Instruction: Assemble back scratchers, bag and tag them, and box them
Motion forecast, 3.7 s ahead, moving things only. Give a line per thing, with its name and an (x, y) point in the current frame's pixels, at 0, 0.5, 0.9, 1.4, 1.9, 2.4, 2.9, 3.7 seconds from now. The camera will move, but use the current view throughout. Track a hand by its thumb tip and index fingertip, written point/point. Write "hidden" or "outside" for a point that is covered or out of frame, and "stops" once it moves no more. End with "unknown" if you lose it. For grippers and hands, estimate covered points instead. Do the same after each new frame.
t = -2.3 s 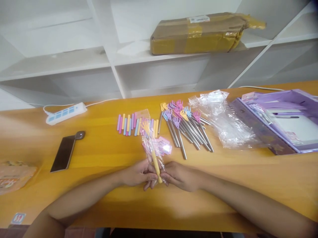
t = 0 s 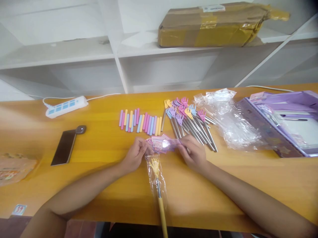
pink and purple paper tag: (168, 143) (158, 146) (158, 145) (157, 143) (157, 148) (157, 151) (156, 154) (156, 154)
left hand: (147, 144)/(145, 148) (149, 147)/(152, 146) (148, 147)/(153, 144) (148, 149)/(154, 142) (149, 153)/(157, 141) (149, 154)/(156, 141) (153, 155)/(153, 138) (156, 156)/(159, 152)
right hand: (179, 147)/(174, 145) (162, 142)/(160, 137) (166, 142)/(164, 137) (163, 144)/(158, 137) (165, 146)/(159, 142) (165, 149)/(158, 147) (162, 147)/(161, 137) (161, 153)/(158, 150)

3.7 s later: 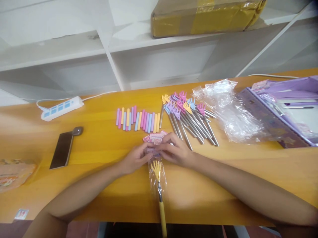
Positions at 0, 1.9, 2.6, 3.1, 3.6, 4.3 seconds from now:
yellow back scratcher in clear bag: (160, 190) outside (282, 112) (280, 110) stops
pink and purple paper tag: (155, 152) outside (261, 85) stops
left hand: (154, 154)/(158, 150) (150, 159)/(157, 159) (149, 163)/(156, 167) (150, 163)/(157, 167) (151, 165)/(153, 172) (127, 133)/(130, 134)
right hand: (160, 151)/(156, 148) (282, 104)/(304, 100) (282, 116)/(283, 113) (284, 106)/(286, 106) (202, 119)/(202, 122) (197, 123)/(200, 127)

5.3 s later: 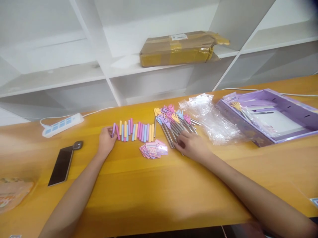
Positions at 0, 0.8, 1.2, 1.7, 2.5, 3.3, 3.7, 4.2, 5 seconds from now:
purple handle grip: (114, 130) (139, 145) (145, 154) (148, 155) (146, 152) (141, 148) (142, 152) (144, 155) (147, 161)
telescopic back scratcher with purple claw: (173, 135) (179, 135) (188, 152) (185, 152) (177, 145) (172, 141) (171, 145) (167, 152) (165, 158)
pink handle grip: (118, 132) (93, 141) stops
left hand: (115, 134)/(112, 128) (138, 147)/(141, 142) (145, 157)/(150, 152) (145, 157)/(152, 154) (144, 154)/(149, 151) (139, 148)/(138, 149) (143, 152)/(139, 152) (145, 156)/(141, 155) (149, 163)/(144, 161)
right hand: (174, 141)/(182, 144) (174, 140)/(175, 145) (177, 146)/(172, 151) (172, 149)/(173, 154) (174, 144)/(174, 142) (191, 134)/(188, 133) (185, 140)/(182, 139) (179, 147)/(176, 147) (174, 151)/(172, 151)

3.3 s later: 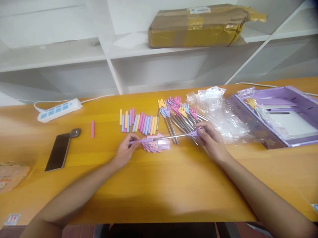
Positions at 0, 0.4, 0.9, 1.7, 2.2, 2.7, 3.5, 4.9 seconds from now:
purple handle grip: (141, 141) (142, 145) (144, 148) (147, 155) (141, 123) (145, 122) (45, 96) (65, 95)
telescopic back scratcher with purple claw: (176, 136) (174, 140) (170, 147) (166, 153) (167, 122) (167, 120) (205, 76) (214, 70)
left hand: (139, 140)/(138, 141) (143, 145)/(139, 144) (145, 150)/(141, 148) (149, 157)/(144, 154) (137, 127)/(133, 130) (136, 129)/(145, 121) (55, 99)/(58, 98) (63, 97)/(67, 94)
right hand: (197, 130)/(194, 128) (190, 136)/(186, 135) (183, 143)/(179, 142) (177, 147)/(174, 146) (187, 129)/(185, 116) (199, 116)/(185, 108) unknown

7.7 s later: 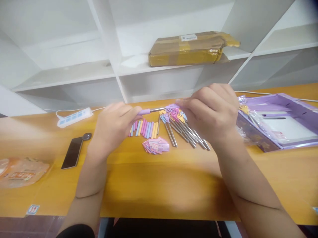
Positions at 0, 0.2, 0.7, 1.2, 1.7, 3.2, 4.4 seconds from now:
purple handle grip: (143, 112) (144, 108) (104, 104) (104, 97) (101, 95) (135, 107) (143, 115)
telescopic back scratcher with purple claw: (162, 108) (164, 104) (183, 90) (176, 88) (182, 81) (152, 104) (154, 115)
left hand: (143, 117)/(143, 115) (142, 112)/(141, 112) (104, 104)/(106, 105) (106, 99)/(105, 98) (100, 96)/(103, 96) (128, 110)/(134, 111) (142, 118)/(141, 120)
right hand: (184, 102)/(181, 108) (188, 95)/(195, 104) unknown

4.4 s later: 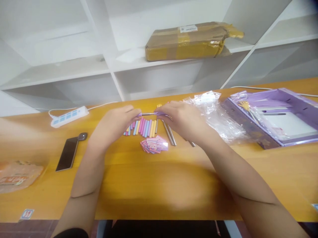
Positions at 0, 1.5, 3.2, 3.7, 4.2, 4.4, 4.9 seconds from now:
purple handle grip: (139, 114) (82, 100) (89, 102) (134, 115) (134, 118) (140, 118) (156, 125)
telescopic back scratcher with purple claw: (151, 114) (171, 82) (179, 80) (150, 109) (154, 108) (156, 106) (167, 118)
left hand: (138, 118)/(137, 119) (79, 103)/(79, 109) (85, 104)/(84, 112) (128, 115)/(126, 123) (136, 124)/(131, 128) (143, 120)/(138, 129) (158, 127)/(159, 125)
right hand: (160, 114)/(157, 115) (250, 70)/(246, 66) unknown

